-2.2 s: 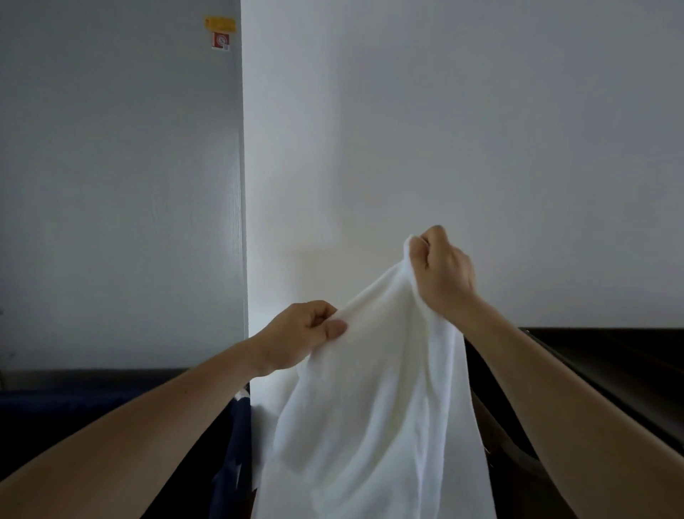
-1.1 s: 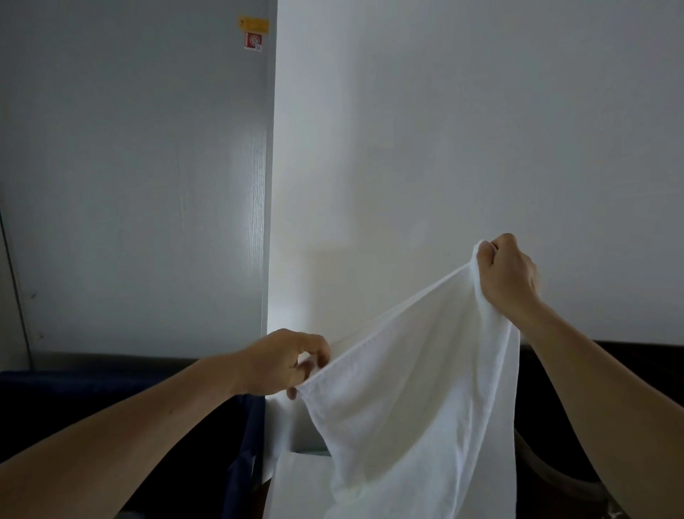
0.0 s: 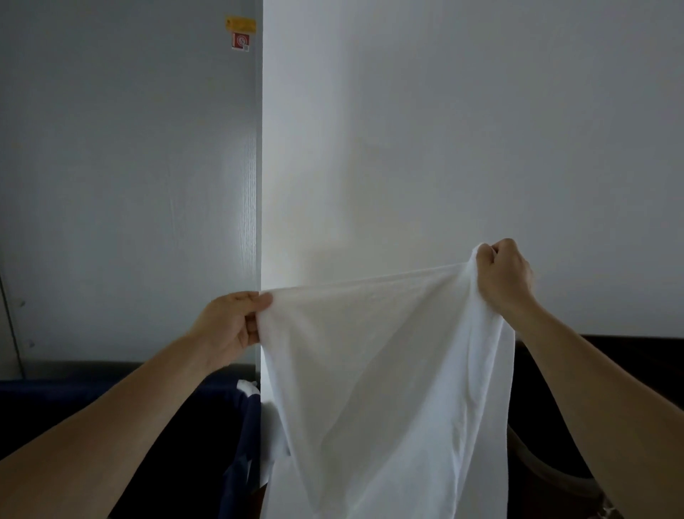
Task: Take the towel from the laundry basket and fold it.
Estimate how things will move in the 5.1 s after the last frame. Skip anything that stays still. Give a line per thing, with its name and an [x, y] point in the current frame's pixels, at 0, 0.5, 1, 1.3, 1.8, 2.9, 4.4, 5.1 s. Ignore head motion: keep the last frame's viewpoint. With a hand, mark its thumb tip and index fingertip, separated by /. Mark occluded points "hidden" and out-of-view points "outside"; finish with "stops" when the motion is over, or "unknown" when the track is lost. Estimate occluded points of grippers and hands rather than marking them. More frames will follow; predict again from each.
white towel: [387, 391] [391, 422] [373, 437] [376, 427] [334, 405] [343, 287] [350, 342] [372, 262]
left hand: [272, 299]/[277, 304] [367, 292]/[372, 297] [375, 321]/[373, 312] [357, 311]/[367, 303] [294, 266]/[304, 259] [254, 130]/[251, 141] [256, 185]/[252, 192] [262, 105]/[260, 111]
right hand: [489, 248]/[490, 264] [388, 275]/[392, 287] [396, 321]/[365, 322] [410, 367]/[373, 325] [400, 421]/[384, 403] [474, 182]/[484, 175] [481, 196]/[479, 211] [498, 133]/[499, 140]

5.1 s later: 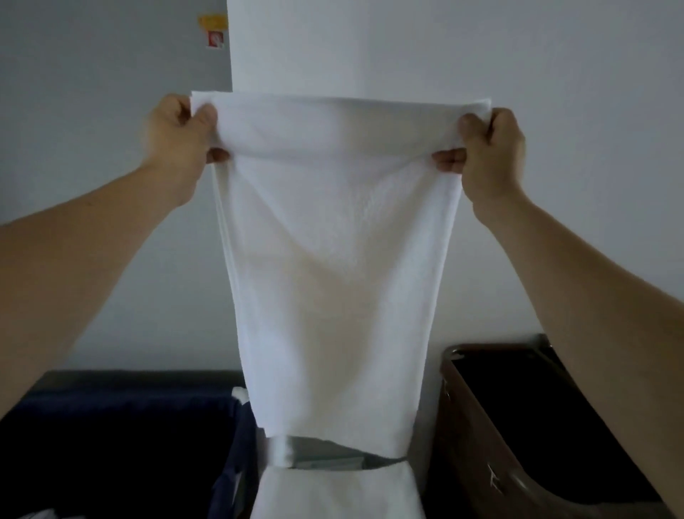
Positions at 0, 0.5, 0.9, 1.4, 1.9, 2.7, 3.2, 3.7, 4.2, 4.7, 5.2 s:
white towel: [337, 273] [325, 416] outside outside outside outside outside outside [341, 478] outside outside
left hand: [207, 107]/[203, 113] [130, 323]/[119, 331] outside outside [262, 485]/[263, 491] outside outside outside [264, 453]/[263, 438] outside outside
right hand: [470, 122]/[470, 132] [497, 319]/[498, 339] outside [422, 512]/outside [417, 494]/[419, 501] outside/[420, 518] outside outside [410, 459]/[418, 452] outside outside

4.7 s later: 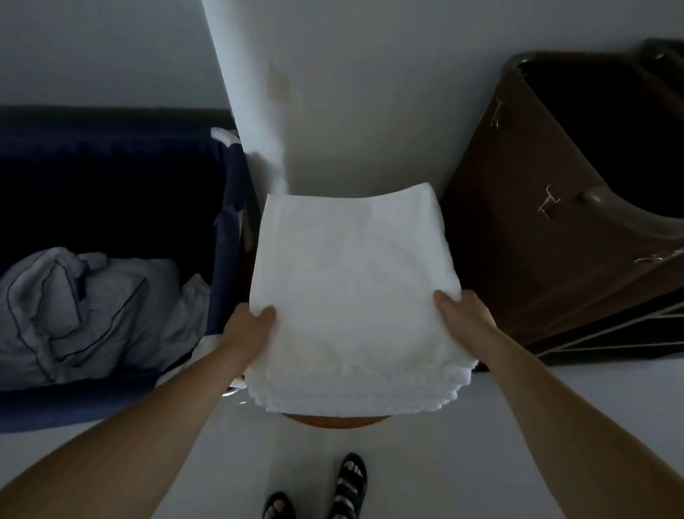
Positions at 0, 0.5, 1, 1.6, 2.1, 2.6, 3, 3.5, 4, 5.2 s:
white towel: [355, 280] [356, 285] [367, 291] stops
white towel: [187, 319] [187, 319] [187, 319] [187, 319] [187, 319] [187, 319] [175, 305] [52, 244] outside [417, 61]
left hand: [271, 306]/[259, 311] [266, 309]/[253, 304] [326, 314]/[309, 278] [187, 244]/[168, 214] [81, 266]/[85, 248] [152, 305]/[152, 293] [157, 310]/[158, 297] [113, 296]/[116, 254] [44, 119]/[14, 71] outside
right hand: [438, 293]/[454, 299] [447, 303]/[458, 304] [392, 313]/[411, 279] [245, 253]/[266, 216] [123, 281]/[143, 249] [176, 335]/[186, 302] [194, 320]/[199, 323] [122, 256]/[128, 259] outside/[18, 33] [427, 86]/[438, 50]

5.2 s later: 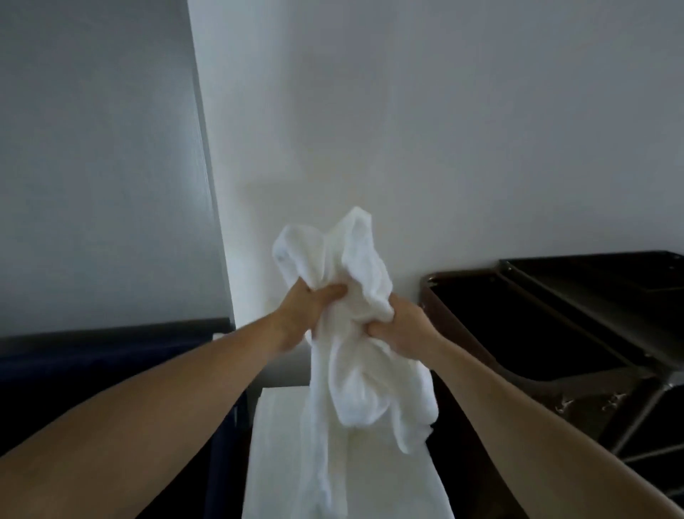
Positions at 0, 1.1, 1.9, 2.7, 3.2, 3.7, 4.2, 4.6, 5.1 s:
white towel: [358, 342] [354, 429] [348, 422] [374, 394] [339, 453] [328, 455] [315, 415] [328, 423] [356, 400]
left hand: [351, 287]/[341, 273] [382, 276]/[379, 287] [376, 274]/[366, 288] [348, 350]/[342, 348] [324, 343]/[326, 340] [262, 415]/[265, 396] [285, 387]/[274, 380] [330, 269]/[322, 273] [334, 275]/[339, 275]
right hand: [369, 329]/[372, 308] [401, 325]/[403, 315] [380, 310]/[384, 294] [452, 226]/[432, 233] [400, 293]/[391, 303] [278, 448]/[308, 387] [331, 294]/[323, 286] [369, 309]/[365, 268] [350, 251]/[352, 254]

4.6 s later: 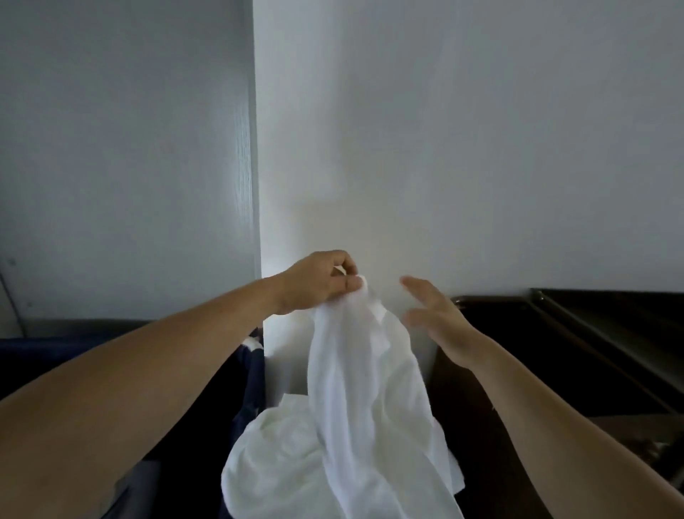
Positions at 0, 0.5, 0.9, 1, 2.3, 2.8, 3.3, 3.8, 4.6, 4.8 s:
white towel: [353, 423] [381, 405] [371, 402] [370, 399] [405, 363] [362, 380] [393, 356] [345, 389] [357, 399] [381, 374]
left hand: [362, 280]/[355, 283] [366, 286]/[370, 287] [372, 271]/[370, 275] [373, 285]/[369, 286] [356, 306]/[362, 326] [357, 232]/[354, 246] [349, 328]/[341, 334] [372, 263]/[366, 271] [363, 275]/[353, 280] [322, 312]/[317, 314]
right hand: [396, 322]/[394, 282] [382, 264]/[384, 268] [374, 254]/[386, 268] [385, 241]/[398, 257] [465, 157]/[465, 174] [406, 232]/[405, 218] [479, 149]/[477, 169] [380, 253]/[393, 268] [372, 264]/[377, 275] [429, 198]/[425, 210]

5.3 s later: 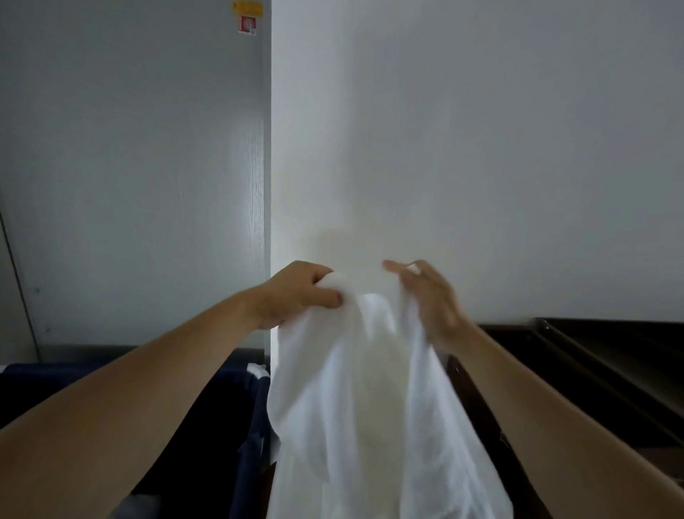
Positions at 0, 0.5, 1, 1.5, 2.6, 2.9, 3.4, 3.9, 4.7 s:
white towel: [369, 412] [369, 439] [370, 435] [364, 430] [362, 297] [382, 288] [384, 315] [370, 335] [370, 343]
left hand: [339, 304]/[341, 301] [340, 341]/[346, 341] [336, 332]/[323, 337] [354, 303]/[351, 330] [332, 125]/[330, 146] [325, 94]/[327, 113] [354, 138]/[354, 158] [335, 151]/[338, 164] [306, 158]/[307, 175]
right hand: [403, 272]/[390, 272] [366, 315]/[369, 331] [391, 303]/[399, 312] [365, 303]/[377, 330] [374, 225]/[383, 210] [398, 168]/[414, 147] [416, 245]/[431, 236] [422, 315]/[454, 332] [465, 357]/[464, 358]

